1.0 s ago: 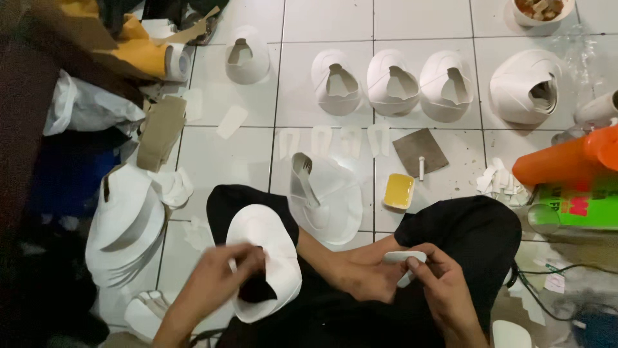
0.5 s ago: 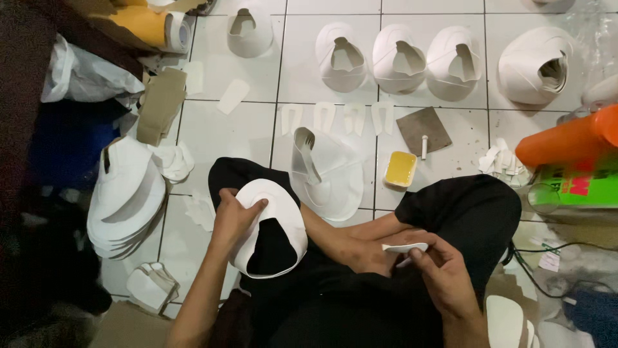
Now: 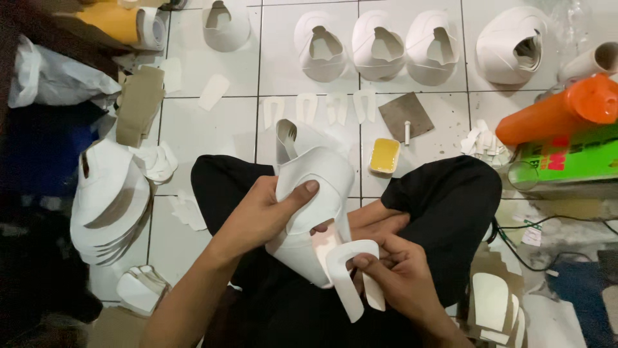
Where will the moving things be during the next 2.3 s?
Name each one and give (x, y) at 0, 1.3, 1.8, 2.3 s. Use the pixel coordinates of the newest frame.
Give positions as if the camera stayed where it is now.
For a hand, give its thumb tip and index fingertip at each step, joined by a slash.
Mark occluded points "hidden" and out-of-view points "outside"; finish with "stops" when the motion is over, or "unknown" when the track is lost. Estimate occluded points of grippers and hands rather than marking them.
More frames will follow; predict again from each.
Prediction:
white shoe upper: (311, 213) (361, 216) (342, 217) (346, 234)
white U-shaped eyelet stay piece: (351, 266) (360, 271) (363, 259) (380, 250)
left hand: (316, 190)/(306, 217) (364, 223)/(352, 241) (349, 256)/(345, 243) (348, 242)/(353, 239)
right hand: (356, 263)/(356, 259) (362, 264)/(362, 284) (359, 257)/(363, 263) (372, 260)/(371, 254)

